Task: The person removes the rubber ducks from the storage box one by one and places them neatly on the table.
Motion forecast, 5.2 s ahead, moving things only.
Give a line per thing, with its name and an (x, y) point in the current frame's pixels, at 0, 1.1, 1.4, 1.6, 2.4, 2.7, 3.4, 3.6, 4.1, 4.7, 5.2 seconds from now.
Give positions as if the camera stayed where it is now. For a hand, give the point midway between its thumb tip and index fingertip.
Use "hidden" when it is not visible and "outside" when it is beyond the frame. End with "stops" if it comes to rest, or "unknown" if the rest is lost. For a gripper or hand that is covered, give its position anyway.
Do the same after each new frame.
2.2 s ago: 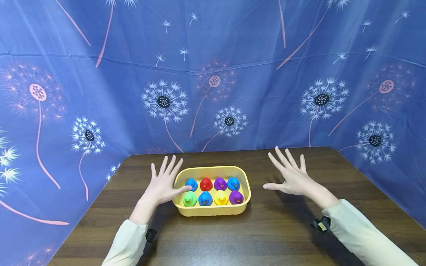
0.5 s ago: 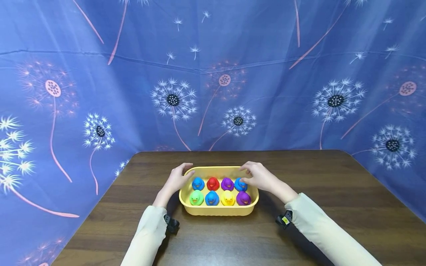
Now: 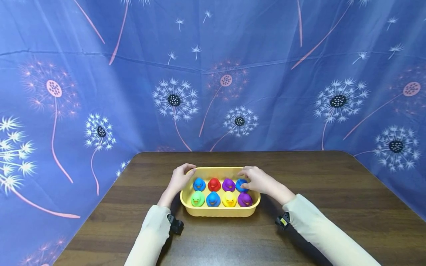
blue rubber duck: (242, 185) (241, 183) (242, 181) (241, 179) (249, 174) (254, 173) (262, 175) (262, 178) (263, 185) stops
right hand: (243, 183) (245, 186) (244, 183) (243, 181) (252, 176) (257, 174) (267, 175) (267, 178) (267, 184) stops

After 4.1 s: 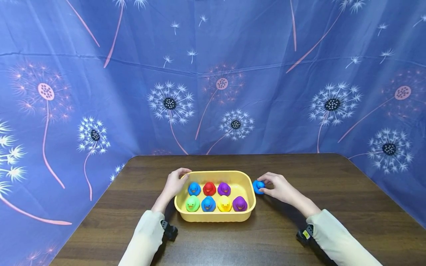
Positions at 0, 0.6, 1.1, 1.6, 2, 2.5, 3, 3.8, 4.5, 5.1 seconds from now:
right hand: (263, 187) (264, 189) (263, 190) (262, 182) (254, 176) (241, 178) (233, 182) (225, 187) (226, 190) (228, 191)

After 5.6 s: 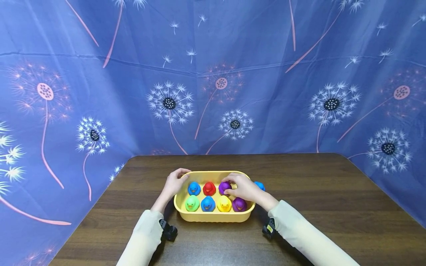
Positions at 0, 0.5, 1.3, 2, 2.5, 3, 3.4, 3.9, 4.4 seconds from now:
purple rubber duck: (225, 188) (225, 188) (231, 184) (242, 181) (253, 178) (262, 178) (268, 179) (272, 183) (272, 187)
right hand: (227, 188) (227, 187) (233, 185) (246, 181) (257, 178) (267, 179) (273, 181) (279, 184) (279, 187)

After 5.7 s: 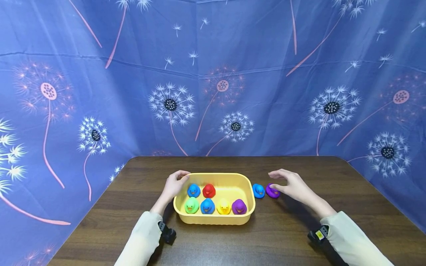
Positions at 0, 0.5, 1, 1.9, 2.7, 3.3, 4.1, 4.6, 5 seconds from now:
right hand: (275, 182) (266, 179) (251, 179) (231, 185) (216, 188) (210, 188) (209, 193) stops

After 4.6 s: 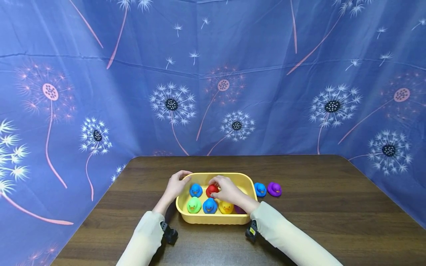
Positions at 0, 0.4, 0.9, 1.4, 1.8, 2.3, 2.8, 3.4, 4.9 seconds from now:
red rubber duck: (212, 191) (212, 191) (213, 190) (216, 189) (220, 187) (224, 185) (231, 185) (238, 183) (263, 180)
right hand: (213, 192) (213, 192) (214, 191) (217, 189) (222, 187) (227, 185) (233, 186) (241, 185) (269, 182)

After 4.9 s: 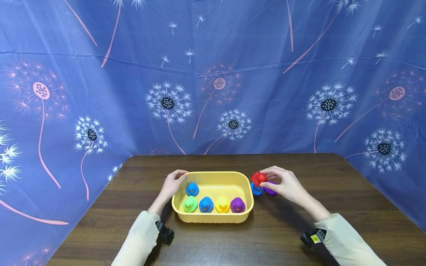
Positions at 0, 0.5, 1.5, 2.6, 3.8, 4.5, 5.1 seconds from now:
red rubber duck: (259, 179) (268, 181) (283, 183) (287, 189) (286, 189) (286, 189) hidden
right hand: (265, 181) (275, 182) (290, 184) (294, 188) (292, 186) (280, 177) (261, 178)

